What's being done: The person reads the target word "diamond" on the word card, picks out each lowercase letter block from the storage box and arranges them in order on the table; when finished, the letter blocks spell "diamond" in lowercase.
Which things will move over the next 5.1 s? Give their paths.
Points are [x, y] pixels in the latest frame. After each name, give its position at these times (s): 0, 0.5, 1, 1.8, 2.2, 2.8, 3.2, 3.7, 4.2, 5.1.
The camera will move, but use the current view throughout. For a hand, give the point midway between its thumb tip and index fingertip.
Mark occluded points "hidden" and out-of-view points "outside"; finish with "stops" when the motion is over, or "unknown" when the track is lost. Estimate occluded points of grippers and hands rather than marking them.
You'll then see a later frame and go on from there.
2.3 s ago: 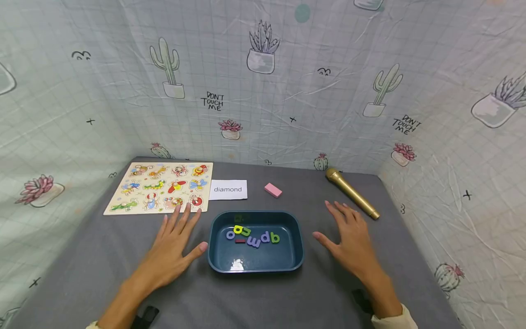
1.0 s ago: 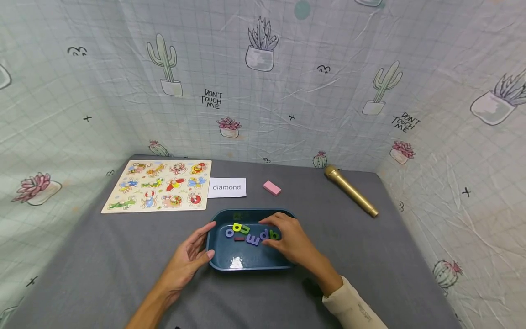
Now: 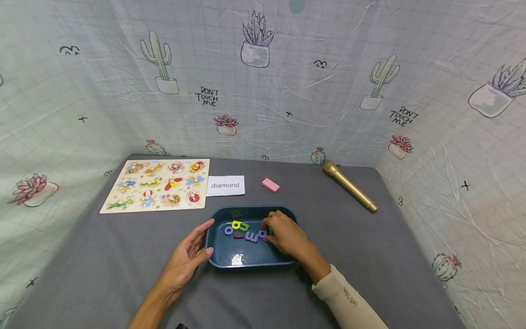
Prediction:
purple letter d: [263, 233] [261, 227] [271, 219] [306, 213] [310, 220] [310, 227] stops
right hand: [261, 236] [259, 230] [269, 222] [304, 216] [309, 222] [309, 229] [306, 222] [285, 221] [257, 229] [235, 236]

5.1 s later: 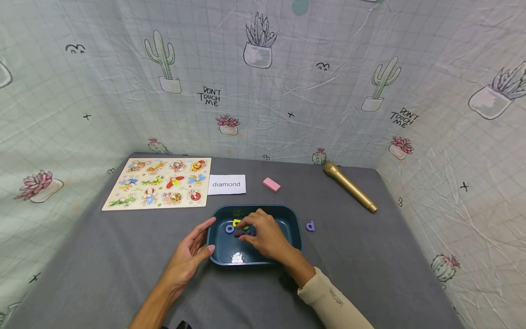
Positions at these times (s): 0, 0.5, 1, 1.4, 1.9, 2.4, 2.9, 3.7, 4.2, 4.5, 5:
red letter i: [238, 235] [238, 235] [241, 236] [240, 236] [242, 239] [241, 234] [247, 231] [280, 219] [304, 216] [315, 218] [321, 223]
right hand: [236, 234] [236, 239] [237, 240] [237, 239] [237, 241] [237, 237] [245, 234] [276, 222] [301, 217] [312, 219] [319, 224]

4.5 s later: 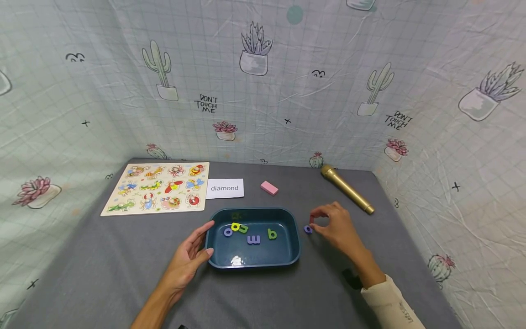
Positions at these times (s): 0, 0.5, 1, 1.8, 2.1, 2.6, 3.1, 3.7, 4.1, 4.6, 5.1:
yellow letter a: [235, 227] [235, 227] [235, 227] [235, 227] [235, 227] [235, 227] [235, 227] [235, 227] [235, 227] [235, 228] [236, 239]
right hand: [309, 222] [317, 226] [315, 230] [314, 224] [305, 219] [278, 221] [250, 228] [232, 230] [231, 231] [232, 234] [233, 238]

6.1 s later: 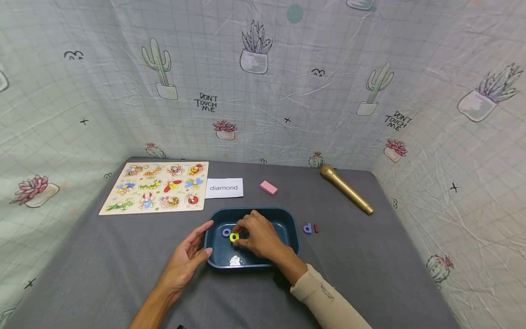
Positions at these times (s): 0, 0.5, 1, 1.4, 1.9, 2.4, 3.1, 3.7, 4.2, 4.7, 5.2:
yellow letter a: [234, 237] [241, 234] [255, 228] [269, 224] [288, 220] [307, 220] [325, 227] stops
right hand: [231, 240] [238, 236] [253, 230] [267, 227] [285, 223] [307, 223] [324, 229] [323, 231] [323, 227] [305, 219] [272, 226]

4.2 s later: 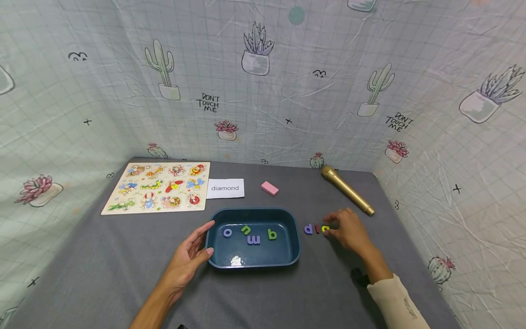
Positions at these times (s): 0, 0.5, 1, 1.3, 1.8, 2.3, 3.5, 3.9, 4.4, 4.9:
right hand: [324, 228] [306, 219] [273, 227] [258, 232] [249, 236] [250, 242] [248, 246] [247, 248] [248, 249] [248, 242]

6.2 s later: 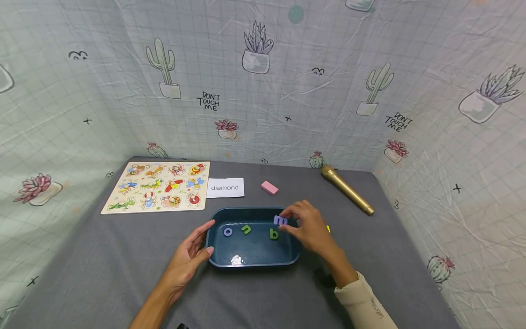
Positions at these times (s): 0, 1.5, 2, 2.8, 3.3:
purple letter m: [280, 220] [330, 220] [339, 226] stops
right hand: [279, 224] [329, 224] [338, 228] stops

